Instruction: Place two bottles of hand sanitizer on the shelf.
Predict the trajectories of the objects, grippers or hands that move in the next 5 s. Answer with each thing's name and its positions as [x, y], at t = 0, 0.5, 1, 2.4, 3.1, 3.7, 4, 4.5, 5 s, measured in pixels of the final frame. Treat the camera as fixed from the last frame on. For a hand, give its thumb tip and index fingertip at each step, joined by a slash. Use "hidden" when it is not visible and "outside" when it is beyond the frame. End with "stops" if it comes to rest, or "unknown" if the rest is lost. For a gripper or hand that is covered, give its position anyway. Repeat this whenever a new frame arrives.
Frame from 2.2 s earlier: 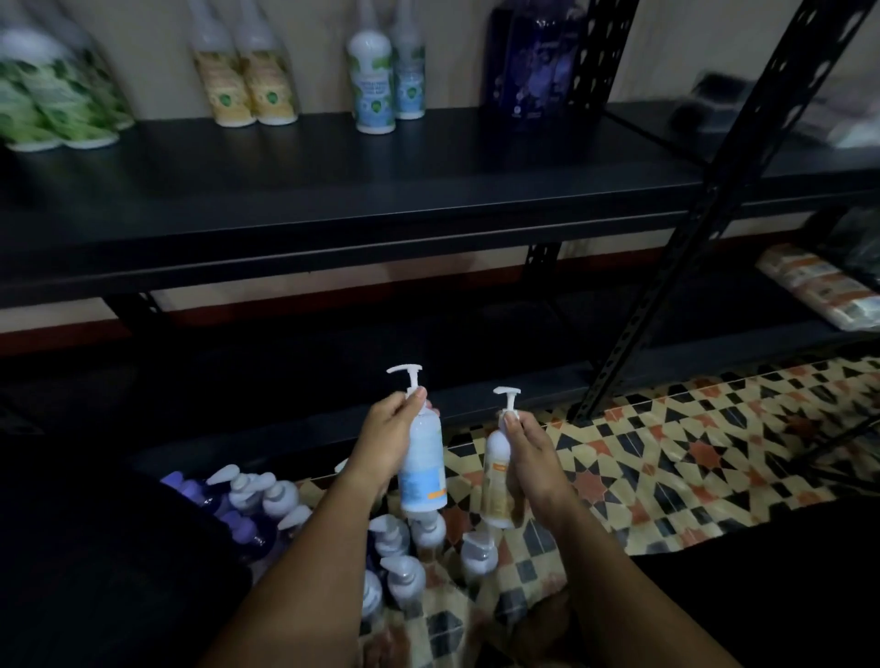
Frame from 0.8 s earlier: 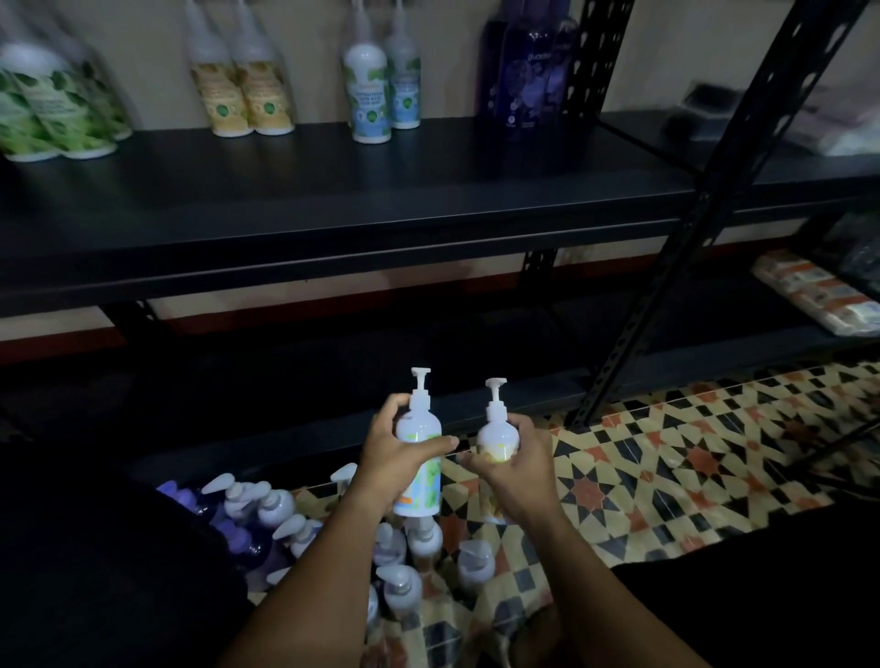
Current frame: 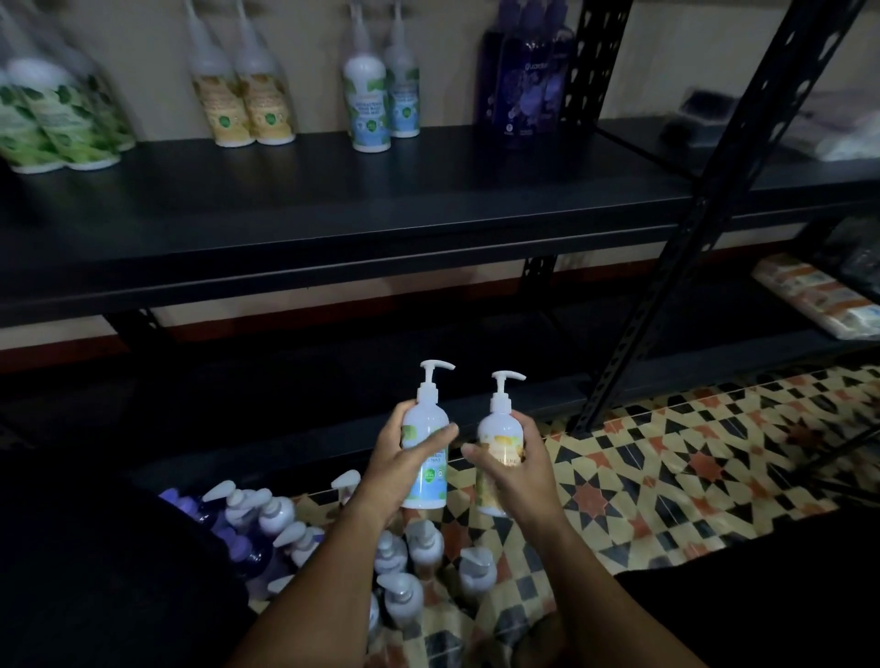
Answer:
white pump bottle with blue label: [425, 450] [422, 423] [355, 254] [135, 102] [121, 88] [115, 85] [119, 87] [212, 108] [311, 125]
white pump bottle with yellow label: [499, 456] [491, 428] [454, 278] [264, 114] [258, 99] stops
left hand: [455, 429]/[437, 410] [445, 405]/[413, 362] [387, 234]/[338, 181] [163, 78]/[100, 31] [147, 58]/[86, 25] [134, 55]/[81, 26] [141, 64]/[88, 28] [246, 91]/[193, 42] [351, 129]/[301, 66]
right hand: [464, 449]/[493, 415] [466, 436]/[496, 386] [419, 284]/[468, 212] [223, 140]/[271, 101] [225, 135]/[281, 107] [226, 135]/[281, 110] [227, 157]/[279, 111] [288, 178]/[310, 133] [367, 184]/[368, 181]

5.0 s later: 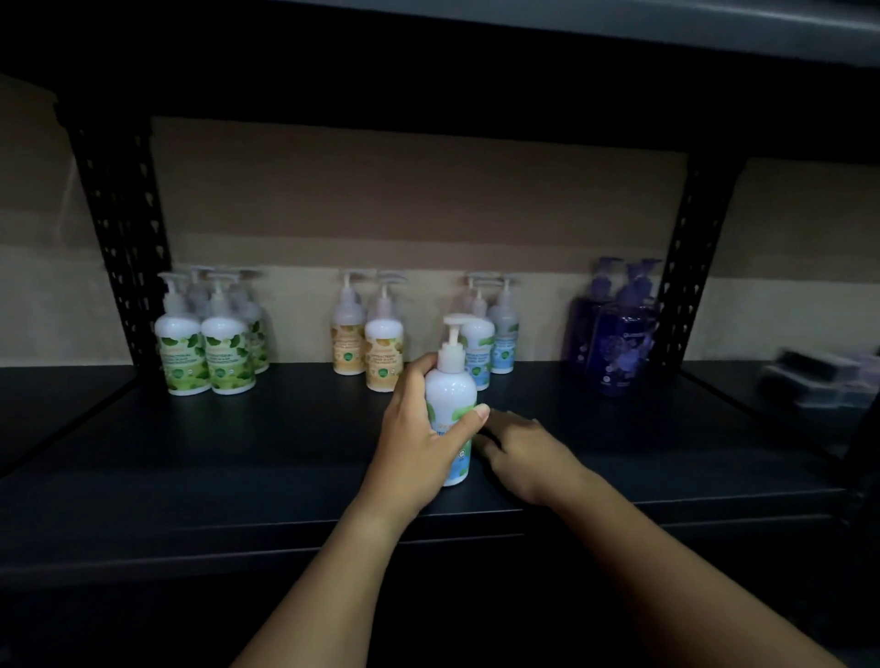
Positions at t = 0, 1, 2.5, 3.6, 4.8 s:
white pump bottle with blue label: [451, 412] [524, 356] [515, 343] [517, 354] [517, 354]
left hand: [483, 410]/[449, 361] [548, 366]/[506, 329] [530, 358]/[500, 317] outside outside
right hand: [476, 437]/[472, 426] [543, 430]/[541, 405] [542, 429]/[543, 405] outside outside

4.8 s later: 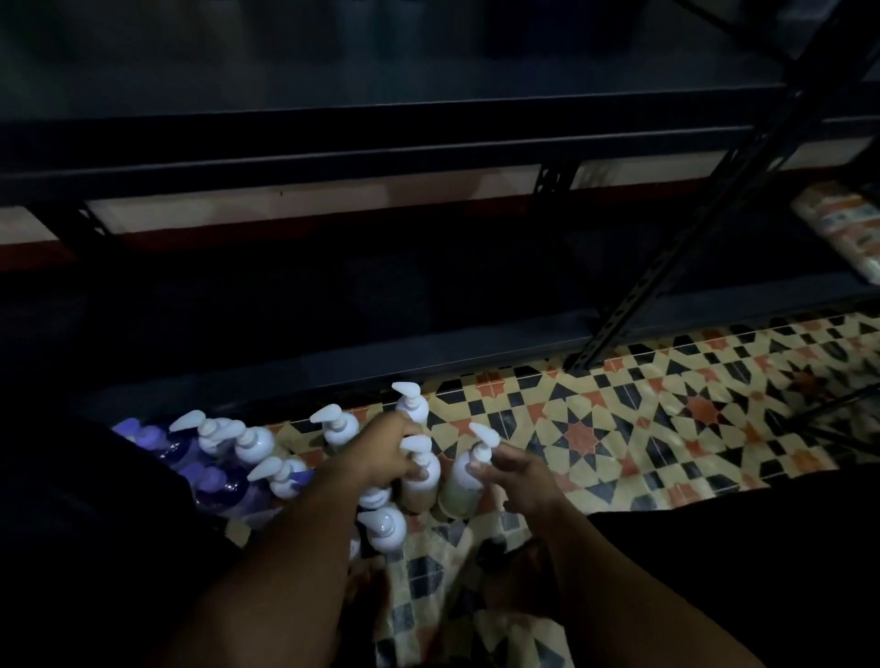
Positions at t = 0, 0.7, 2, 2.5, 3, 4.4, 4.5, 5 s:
white pump bottle with yellow label: [419, 479] [422, 441] [427, 432] [426, 416] [421, 406] outside outside outside
white pump bottle with green label: [465, 479] [493, 460] [493, 441] [497, 434] [498, 416] outside outside outside
left hand: [426, 469]/[424, 452] [452, 364]/[432, 381] [464, 399]/[423, 378] [425, 373]/[430, 348] [457, 387]/[432, 334] outside outside outside
right hand: [476, 475]/[471, 466] [500, 379]/[483, 403] [457, 420]/[481, 389] [496, 389]/[492, 372] [460, 410]/[500, 374] outside outside outside

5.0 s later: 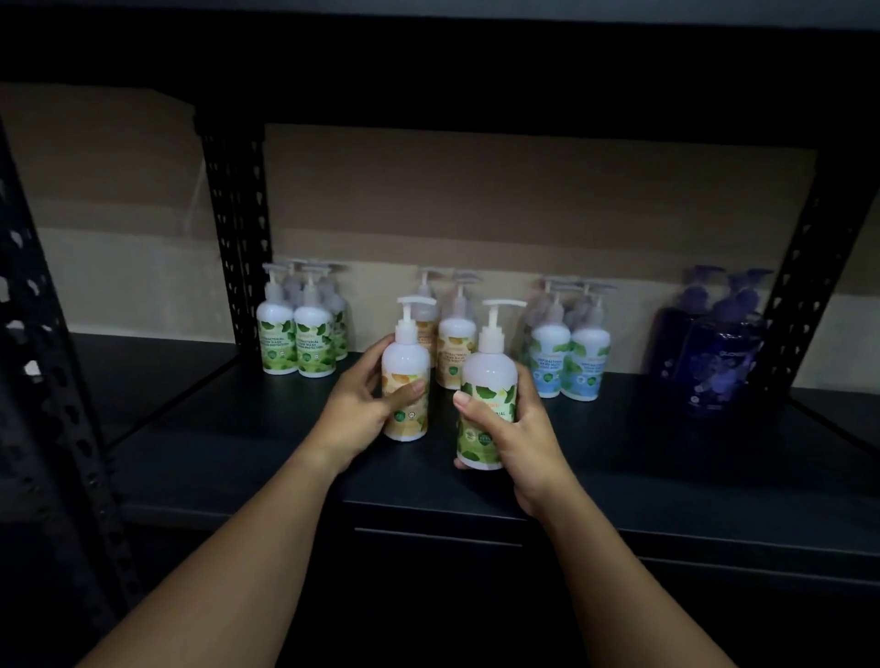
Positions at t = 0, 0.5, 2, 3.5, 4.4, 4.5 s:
white pump bottle with yellow label: [404, 381] [420, 353] [420, 341] stops
white pump bottle with green label: [485, 399] [489, 398] [486, 400] [388, 398] [303, 350] [302, 349]
left hand: [420, 390]/[404, 340] [439, 367]/[416, 323] [436, 379]/[413, 345] [301, 444]/[303, 407] [279, 418]/[269, 388] [279, 418]/[269, 388]
right hand: [455, 400]/[480, 366] [462, 397]/[482, 363] [460, 402]/[476, 369] [354, 430]/[383, 367] [270, 396]/[311, 365] [267, 394]/[313, 362]

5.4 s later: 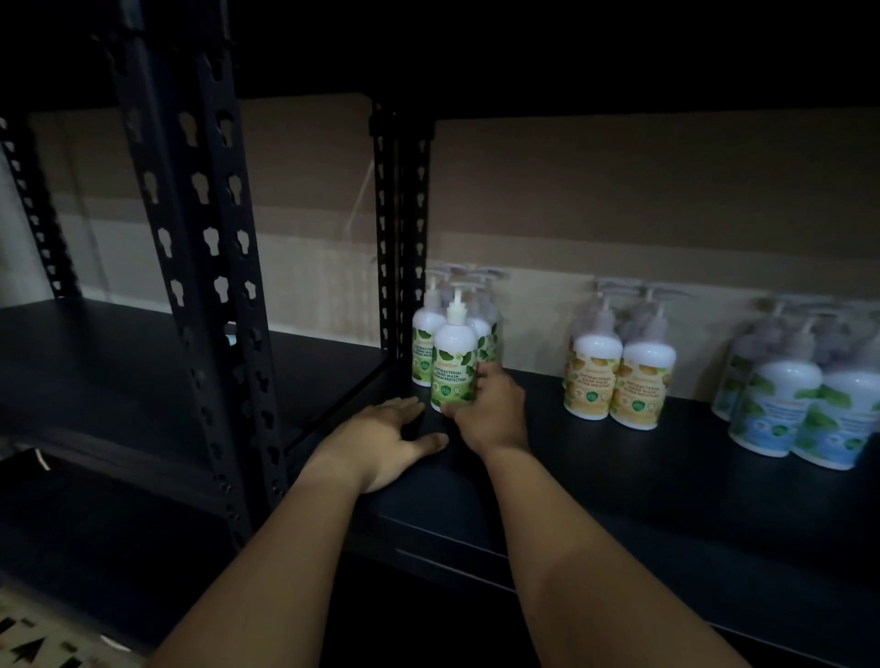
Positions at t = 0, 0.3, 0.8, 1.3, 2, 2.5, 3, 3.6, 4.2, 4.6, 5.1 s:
left hand: [444, 436]/[422, 397] [445, 435]/[421, 397] [446, 445]/[414, 420] outside outside outside outside outside outside outside outside
right hand: [440, 412]/[463, 377] [438, 414]/[467, 378] [506, 467]/[530, 445] outside/[739, 642] outside outside outside outside outside outside outside

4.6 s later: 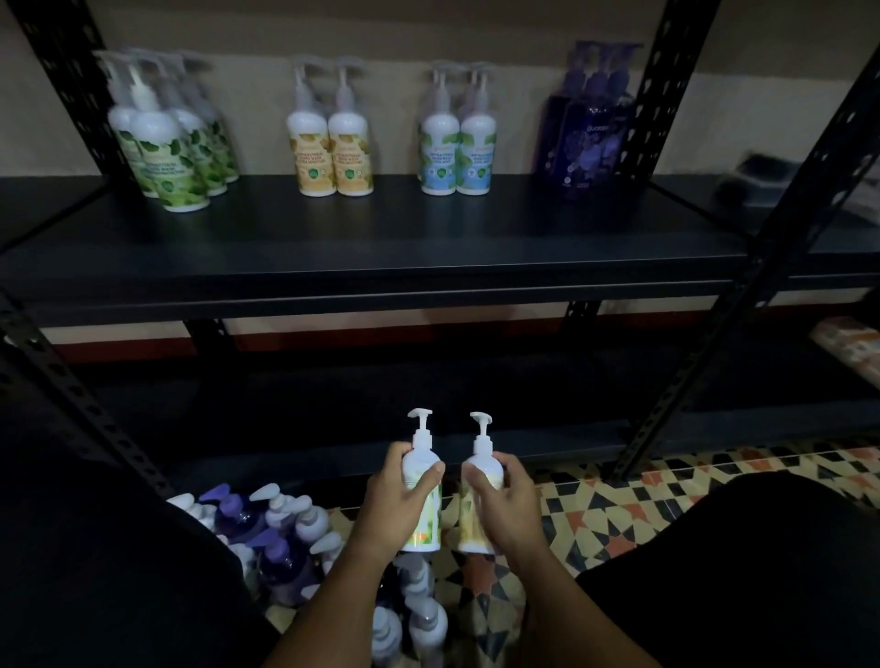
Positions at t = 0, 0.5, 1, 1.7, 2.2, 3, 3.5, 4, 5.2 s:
white pump bottle with green label: [421, 493] [418, 491] [418, 488] [417, 489] [420, 487] [338, 271] [253, 180] [242, 174] [234, 174]
white pump bottle with yellow label: [480, 496] [481, 497] [471, 493] [478, 490] [473, 491] [400, 281] [341, 196] [342, 166] [346, 158]
left hand: [441, 465]/[424, 460] [452, 476]/[424, 454] [434, 466]/[420, 441] [441, 474]/[417, 441] [423, 464]/[420, 431] [354, 250]/[337, 215] [264, 155]/[247, 119] [246, 146]/[236, 127] [237, 145]/[227, 131]
right hand: [465, 466]/[478, 460] [450, 477]/[478, 453] [461, 474]/[473, 453] [451, 473]/[483, 445] [466, 460]/[485, 433] [370, 272]/[404, 224] [307, 192]/[347, 144] [314, 195]/[356, 166] [328, 196]/[365, 174]

